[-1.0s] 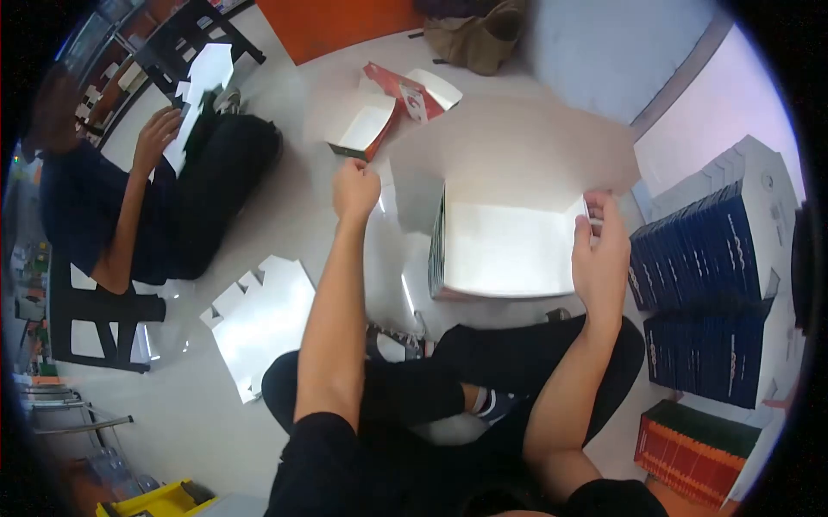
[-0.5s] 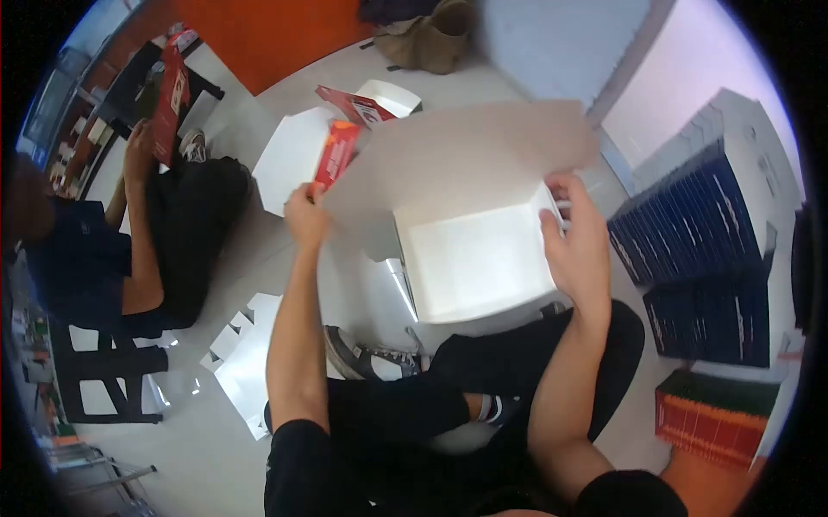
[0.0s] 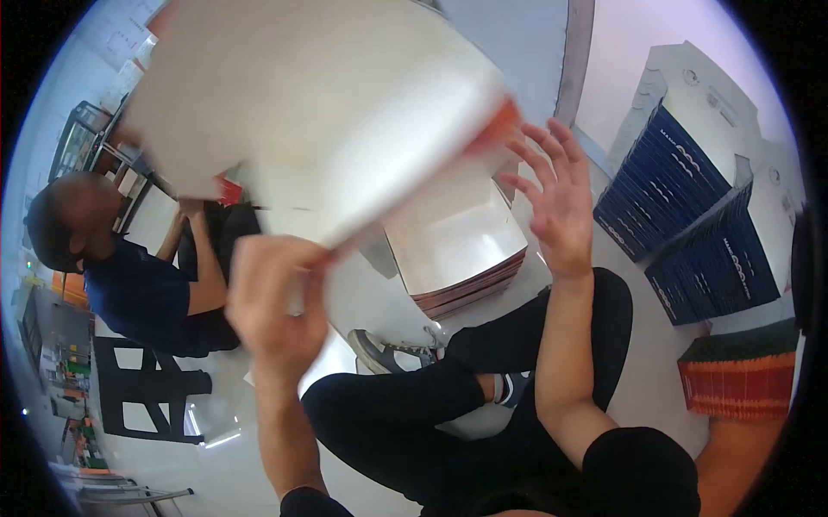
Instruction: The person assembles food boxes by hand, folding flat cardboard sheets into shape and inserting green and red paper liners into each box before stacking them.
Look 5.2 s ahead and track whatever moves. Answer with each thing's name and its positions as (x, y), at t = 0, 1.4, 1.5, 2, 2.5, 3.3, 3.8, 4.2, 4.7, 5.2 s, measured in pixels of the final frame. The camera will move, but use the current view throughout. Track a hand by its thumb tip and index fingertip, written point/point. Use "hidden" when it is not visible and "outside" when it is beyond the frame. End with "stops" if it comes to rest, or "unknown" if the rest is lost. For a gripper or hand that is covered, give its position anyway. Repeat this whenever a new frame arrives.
red and green cardboard food box with white interior and open lid: (349, 142) (438, 227) (442, 223) (449, 220) (424, 214) (433, 240) (432, 239) (429, 228) (427, 237) (427, 234)
left hand: (323, 252)/(313, 246) (418, 292)/(409, 293) (438, 279)/(426, 263) (489, 253)/(496, 220) (464, 235)/(484, 202) (458, 205)/(464, 204) (456, 198)/(460, 202) (487, 241)/(497, 228) (471, 273)/(486, 260) (470, 270)/(483, 262)
right hand: (519, 195)/(547, 125) (516, 245)/(493, 187) (518, 245)/(492, 192) (507, 234)/(490, 177) (479, 211)/(469, 196) (475, 212)/(467, 204) (476, 210)/(472, 204) (479, 219)/(472, 213) (481, 255)/(478, 253) (489, 264)/(481, 260)

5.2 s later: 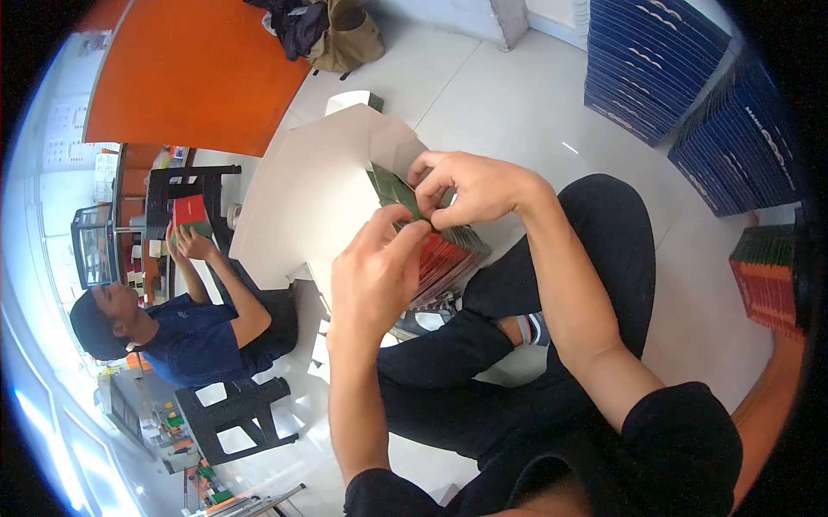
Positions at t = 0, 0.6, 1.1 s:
red and green cardboard food box with white interior and open lid: (356, 220) (359, 230) (365, 253)
left hand: (414, 239)/(423, 227) (374, 267)/(356, 245) (317, 283)/(302, 266)
right hand: (441, 220)/(435, 217) (404, 219)/(434, 208) (404, 235)/(434, 209)

